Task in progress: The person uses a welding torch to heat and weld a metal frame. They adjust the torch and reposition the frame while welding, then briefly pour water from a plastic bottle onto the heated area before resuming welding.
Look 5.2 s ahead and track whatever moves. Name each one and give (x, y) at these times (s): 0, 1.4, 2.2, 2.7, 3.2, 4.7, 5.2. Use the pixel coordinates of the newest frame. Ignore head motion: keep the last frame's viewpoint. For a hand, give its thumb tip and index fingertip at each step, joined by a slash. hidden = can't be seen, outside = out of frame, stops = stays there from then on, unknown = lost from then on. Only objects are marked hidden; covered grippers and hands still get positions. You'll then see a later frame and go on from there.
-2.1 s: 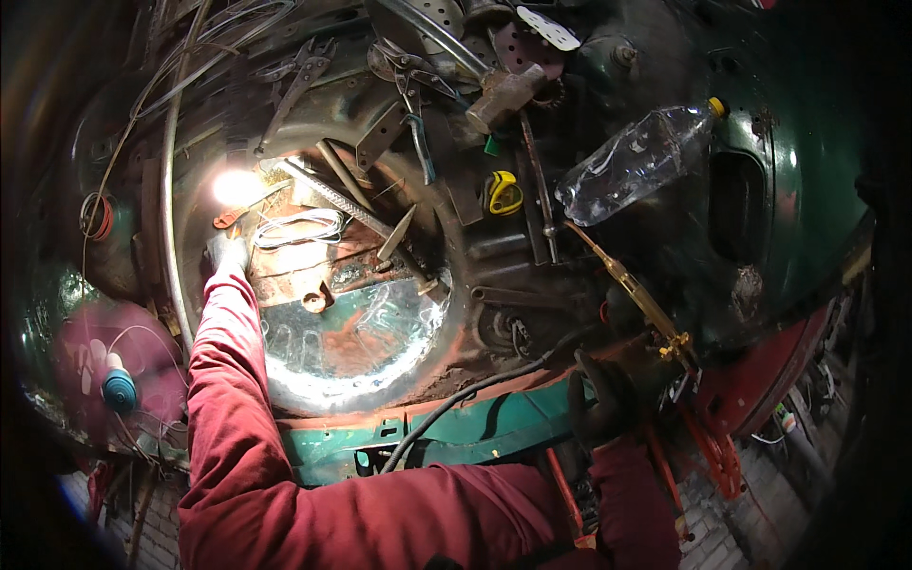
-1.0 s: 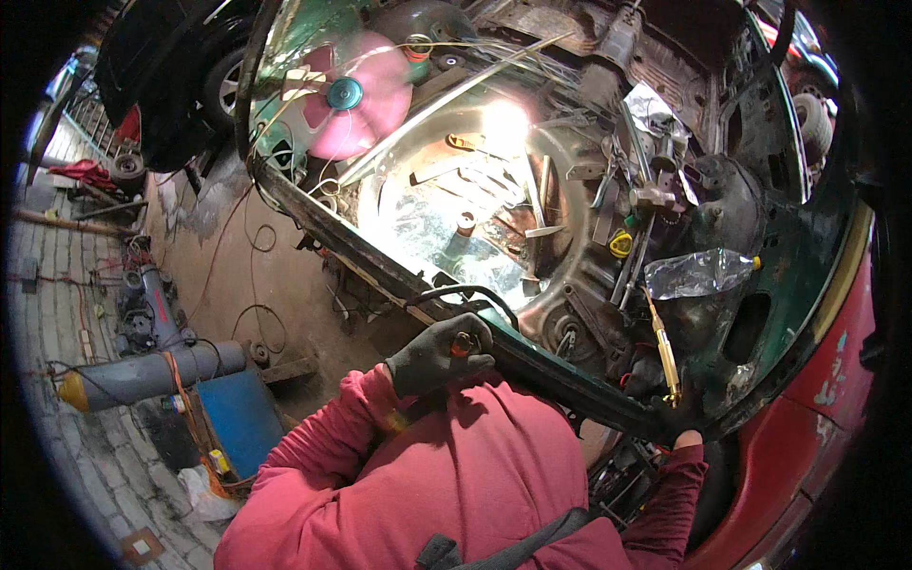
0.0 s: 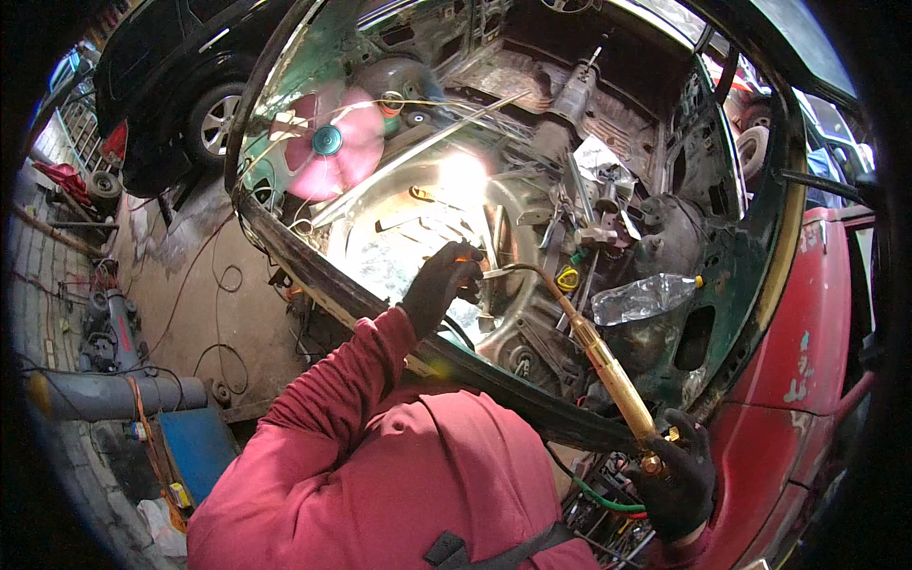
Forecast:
brass welding torch: (598, 359) (549, 346) (553, 341) (544, 335) (541, 336) (531, 328) (535, 337)
red and green gas hoses: (606, 500) (603, 471) (604, 451) (610, 455) (616, 446) hidden hidden
left hand: (472, 265)/(483, 260) (452, 244)/(458, 270) (468, 269)/(484, 290) (448, 226)/(455, 247) (441, 239)/(443, 262) (523, 328)/(517, 341) (546, 339)/(533, 346)
right hand: (626, 474)/(649, 440) (578, 445)/(587, 403) (580, 432)/(589, 384) (578, 433)/(588, 385) (577, 428)/(587, 381) (557, 420)/(567, 369) (557, 419)/(572, 388)

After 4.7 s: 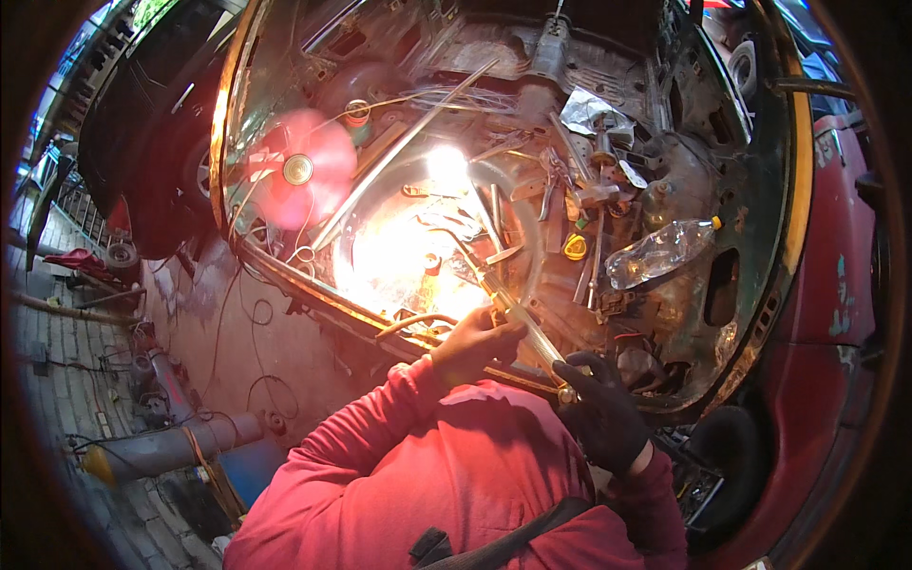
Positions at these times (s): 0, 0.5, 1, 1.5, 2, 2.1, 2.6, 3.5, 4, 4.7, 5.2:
brass welding torch: (522, 319) (539, 322) (561, 293) (560, 285) (559, 280) (559, 279) (556, 283) (536, 342) (539, 365) (600, 398) (584, 369)
red and green gas hoses: hidden hidden (591, 430) (586, 425) (586, 422) (585, 422) (583, 426) (518, 480) (545, 519) (617, 509) (547, 494)
left hand: (517, 319)/(515, 332) (542, 327)/(532, 336) (570, 368)/(582, 337) (578, 384)/(593, 342) (575, 376)/(586, 337) (575, 373)/(585, 337) (579, 381)/(585, 344) (487, 432)/(531, 424) (546, 510)/(579, 499) (599, 503)/(616, 500) (514, 474)/(529, 469)
right hand: (562, 414)/(563, 360) (574, 406)/(584, 372) (613, 357)/(604, 348) (616, 345)/(600, 335) (615, 335)/(597, 328) (614, 334)/(595, 330) (613, 341)/(597, 333) (572, 425)/(567, 378) (557, 478)/(602, 426) (638, 491)/(656, 443) (599, 479)/(606, 427)

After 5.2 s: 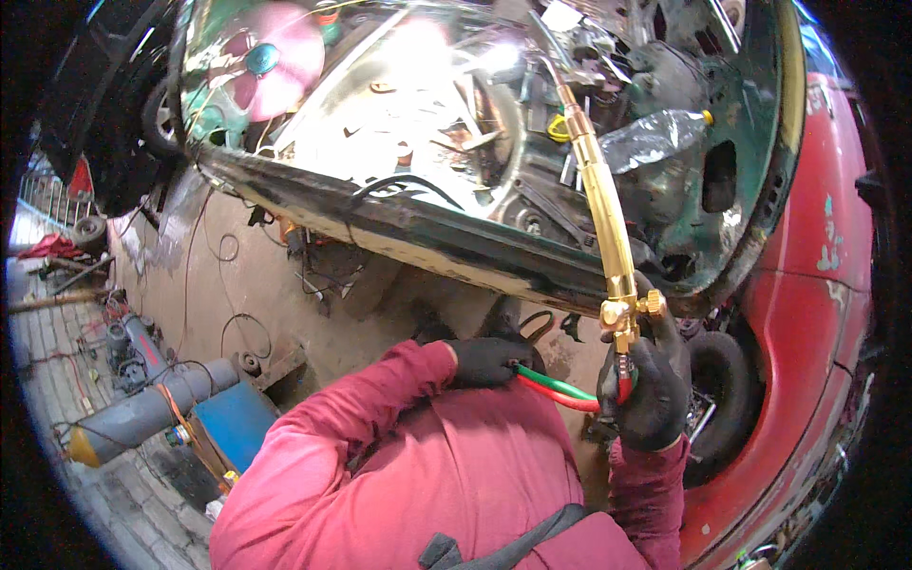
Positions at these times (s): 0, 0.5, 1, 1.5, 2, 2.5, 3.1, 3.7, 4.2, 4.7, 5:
brass welding torch: (600, 199) (366, 202) (390, 57) (352, 6) (383, 94) (353, 148) (334, 142) (380, 129) (345, 141) (334, 152) (333, 150)
red and green gas hoses: (559, 392) (361, 397) (370, 304) (549, 2) (490, 146) (492, 213) (450, 142) (478, 184) (485, 206) (454, 151) (452, 153)
left hand: (510, 378)/(526, 372) (315, 373)/(328, 360) (311, 341)/(329, 321) (554, 115)/(548, 101) (305, 159)/(305, 145) (212, 169)/(206, 182) stops
right hand: (643, 338)/(631, 283) (416, 289)/(385, 291) (434, 123)/(415, 107) outside (430, 96)/(411, 81) (394, 164)/(387, 148) (351, 164)/(359, 157) (413, 153)/(408, 161) (373, 169)/(372, 144) (351, 177)/(355, 163) (347, 174)/(353, 164)

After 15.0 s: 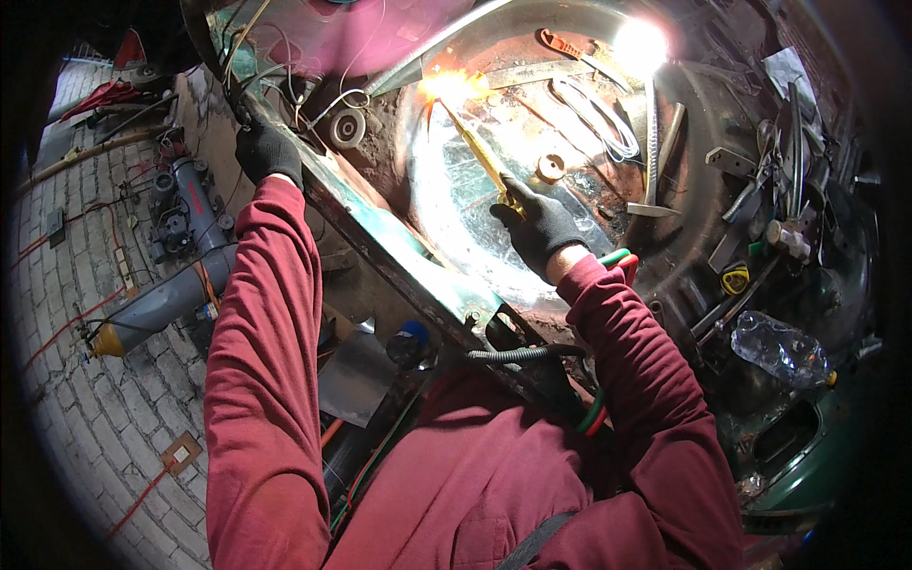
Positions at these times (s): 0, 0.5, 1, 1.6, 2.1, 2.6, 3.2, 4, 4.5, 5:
brass welding torch: (481, 156) (482, 157) (490, 168) (578, 293) (550, 392) (505, 406) (503, 411) (516, 380) (523, 376) (523, 376)
clear plastic bottle with yellow cap: (781, 349) (781, 349) (781, 349) (781, 349) (781, 349) (781, 349) (811, 306) (687, 209) (679, 211) (677, 210)
red and green gas hoses: (623, 259) (625, 260) (639, 273) (717, 386) (735, 462) (703, 464) (711, 491) (703, 488) (707, 482) (708, 471)
left hand: (257, 112)/(260, 128) (259, 110)/(260, 126) (264, 111)/(260, 125) (410, 285)/(419, 242) (499, 335)/(526, 312) (475, 383)/(503, 384) (469, 393)/(515, 390) (484, 363)/(520, 364) (489, 359)/(526, 363) (487, 356)/(524, 355)

